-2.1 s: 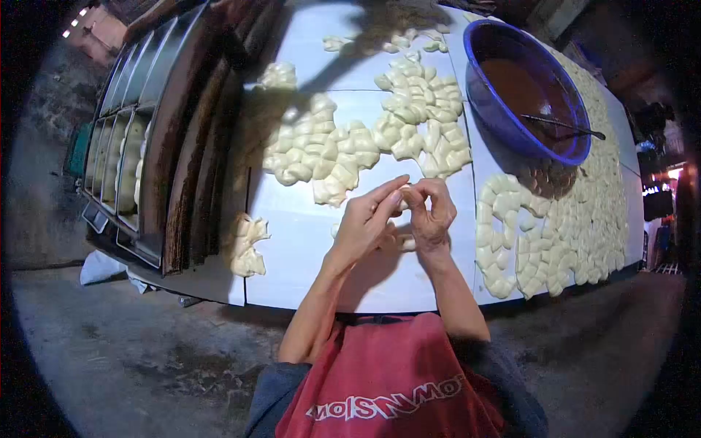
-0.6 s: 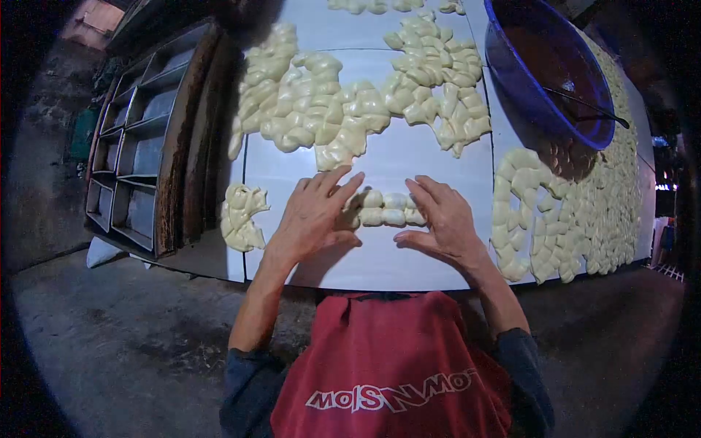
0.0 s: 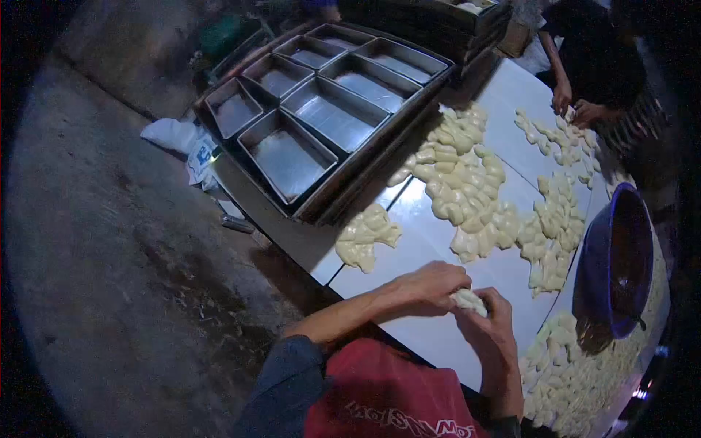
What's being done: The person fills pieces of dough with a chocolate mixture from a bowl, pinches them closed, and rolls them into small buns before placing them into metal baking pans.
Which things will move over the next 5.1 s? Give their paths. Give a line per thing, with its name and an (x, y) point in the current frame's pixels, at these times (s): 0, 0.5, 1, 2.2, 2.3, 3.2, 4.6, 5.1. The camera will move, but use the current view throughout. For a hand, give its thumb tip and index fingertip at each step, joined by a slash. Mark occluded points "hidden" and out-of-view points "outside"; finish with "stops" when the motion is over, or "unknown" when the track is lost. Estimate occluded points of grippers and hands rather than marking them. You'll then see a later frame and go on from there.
cluster of dough buns: (469, 301) (278, 141) (283, 155) (290, 153) stops
small dough bun: hidden hidden hidden (386, 235) (414, 245) (430, 279) (486, 306) (549, 338)
left hand: (453, 307)/(463, 290) (267, 152)/(283, 121) (268, 161)/(289, 128) (370, 237)/(371, 218) (371, 236)/(371, 218) (419, 266)/(418, 255) (477, 319)/(480, 294) (546, 360)/(564, 317)
right hand: (463, 311)/(472, 297) (265, 156)/(288, 132) (283, 160)/(287, 147) (392, 242)/(401, 232) (423, 253)/(433, 243) (445, 285)/(441, 272) (491, 309)/(493, 295) (546, 338)/(551, 328)

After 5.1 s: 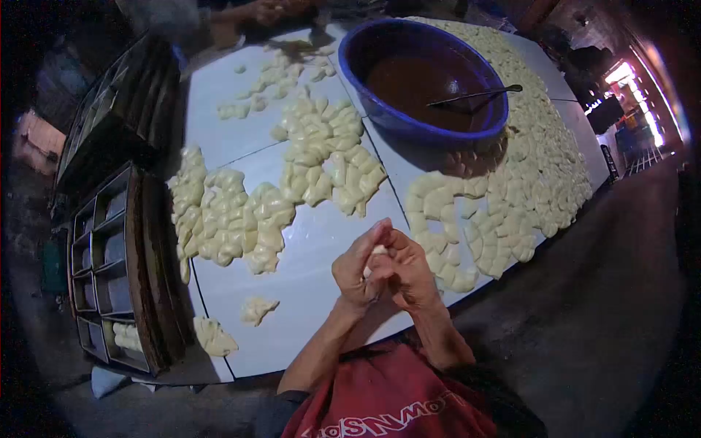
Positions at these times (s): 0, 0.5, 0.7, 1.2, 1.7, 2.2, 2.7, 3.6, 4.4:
small dough bun: (378, 255) (429, 113) (421, 126) (401, 162) (316, 235) (306, 252) (309, 279) hidden hidden
left hand: (400, 273)/(372, 221) (393, 230)/(390, 217) (380, 236)/(376, 224) (381, 186)/(390, 178) (307, 244)/(311, 236) (298, 260)/(303, 250) (306, 285)/(308, 272) (247, 326)/(230, 306) (254, 324)/(243, 303)
right hand: (373, 260)/(374, 242) (422, 105)/(425, 107) (418, 128)/(421, 126) (397, 131)/(392, 134) (318, 253)/(314, 237) (309, 273)/(302, 255) (308, 267)/(313, 265) (255, 313)/(251, 303) (244, 322)/(248, 320)

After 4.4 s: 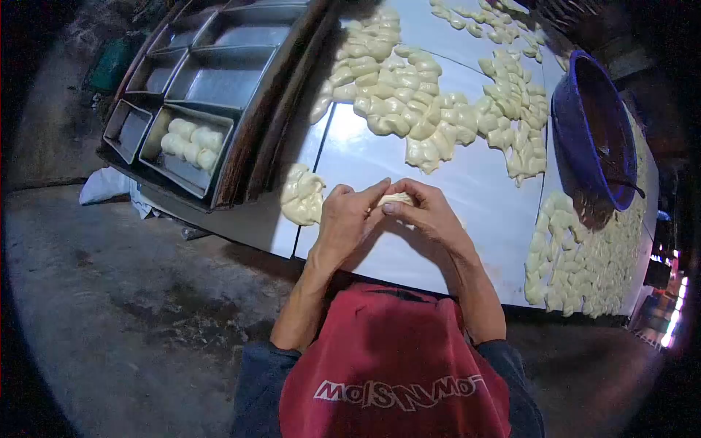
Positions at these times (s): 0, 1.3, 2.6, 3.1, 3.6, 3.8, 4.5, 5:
small dough bun: (394, 201) (558, 214) (554, 180) (501, 164) (489, 184) (489, 187) (476, 202) (483, 212)
left hand: (384, 214)/(386, 184) (587, 237)/(570, 168) (555, 172)/(558, 178) (508, 171)/(499, 155) (493, 161)/(495, 162) (493, 179)/(487, 155) (477, 194)/(478, 185) (292, 274)/(296, 284)
right hand: (390, 205)/(387, 205) (588, 210)/(582, 202) (578, 169)/(575, 165) (507, 177)/(510, 166) (506, 184)/(497, 170) (504, 188)/(497, 176) (489, 199)/(480, 193) (494, 205)/(486, 201)

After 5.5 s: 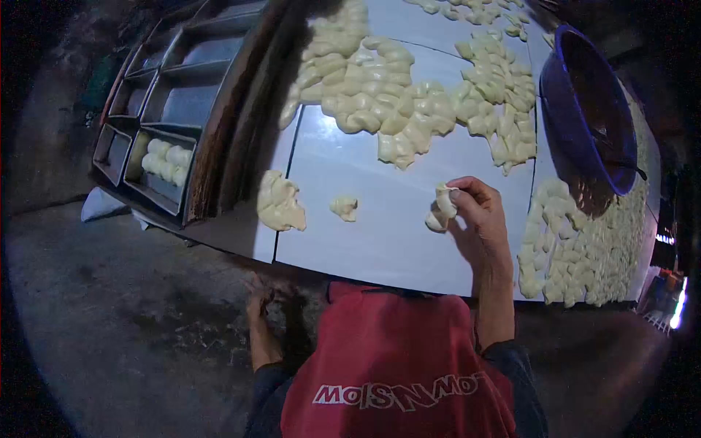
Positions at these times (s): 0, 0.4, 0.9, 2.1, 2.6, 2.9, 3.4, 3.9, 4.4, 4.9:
small dough bun: hidden hidden hidden hidden hidden hidden hidden (277, 190) (296, 169) (362, 127)
small dough scrap: (344, 207) (344, 207) (344, 207) (344, 207) (344, 207) (345, 207) (352, 213) (358, 220) stops
left hand: (269, 284)/(268, 287) (388, 248)/(384, 226) (450, 188)/(456, 184) (408, 175)/(404, 161) (425, 229)/(409, 183) (343, 206)/(338, 202) (267, 221)/(252, 207) (277, 209)/(258, 190) (289, 187)/(268, 153) (301, 182)/(291, 161)
right hand: (454, 194)/(447, 189) (449, 196)/(443, 192) (450, 218)/(454, 201) (458, 208)/(455, 199) (449, 207)/(450, 196) (358, 225)/(359, 192) (317, 203)/(324, 181) (268, 162)/(277, 157) (282, 171)/(287, 150) (347, 129)/(346, 116)

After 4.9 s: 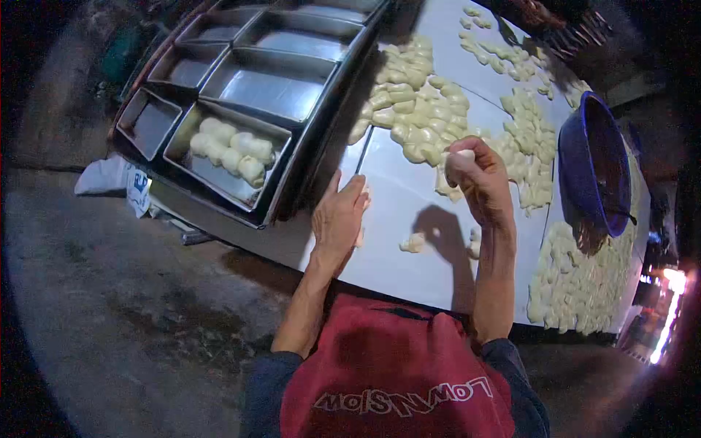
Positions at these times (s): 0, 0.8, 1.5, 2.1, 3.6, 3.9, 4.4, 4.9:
small dough bun: (460, 164) (580, 237) (589, 192) (574, 209) (516, 241) (497, 256) stops
small dough bun: hidden hidden hidden hidden hidden hidden (356, 203) (387, 206)
left hand: (368, 200)/(359, 177) (586, 252)/(581, 207) (552, 228)/(547, 219) (568, 202)/(566, 206) (514, 227)/(511, 224) (474, 227)/(467, 209) (349, 219)/(318, 187) (359, 220)/(355, 192)
right hand: (449, 163)/(445, 151) (588, 232)/(582, 225) (584, 193)/(582, 194) (583, 205)/(581, 200) (521, 245)/(528, 235) (501, 261)/(502, 250) (373, 205)/(376, 185) (406, 185)/(398, 177)

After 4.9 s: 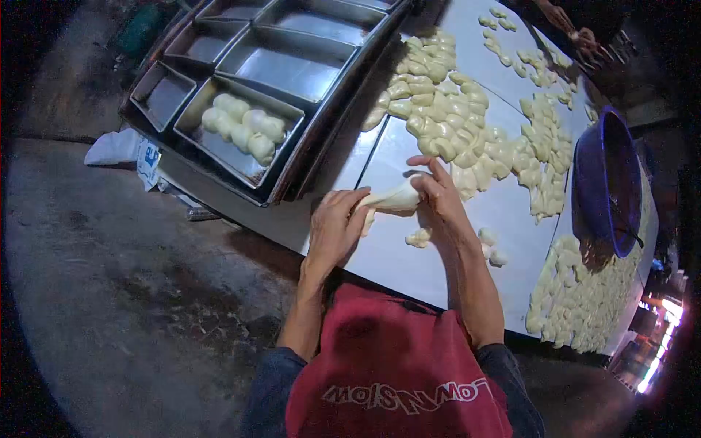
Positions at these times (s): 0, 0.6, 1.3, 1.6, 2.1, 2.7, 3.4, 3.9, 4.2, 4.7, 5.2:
small dough bun: (396, 197) (404, 203) (399, 201) (401, 200) (420, 190) (470, 183) (571, 229) (609, 205) (601, 202) (590, 224) (548, 209)
left hand: (366, 208)/(365, 180) (383, 211)/(380, 207) (367, 186)/(368, 185) (392, 207)/(388, 152) (412, 198)/(410, 187) (409, 200)/(401, 168) (571, 244)/(570, 195) (564, 240)/(562, 226) (556, 237)/(550, 225) (585, 219)/(584, 219) (554, 217)/(550, 206)
right hand: (417, 178)/(410, 168) (408, 201)/(405, 201) (419, 209)/(420, 201) (423, 191)/(411, 187) (422, 194)/(422, 184) (481, 189)/(472, 173) (569, 230)/(571, 218) (612, 197)/(611, 196) (600, 204)/(597, 201) (606, 212)/(600, 207) (540, 221)/(544, 211)

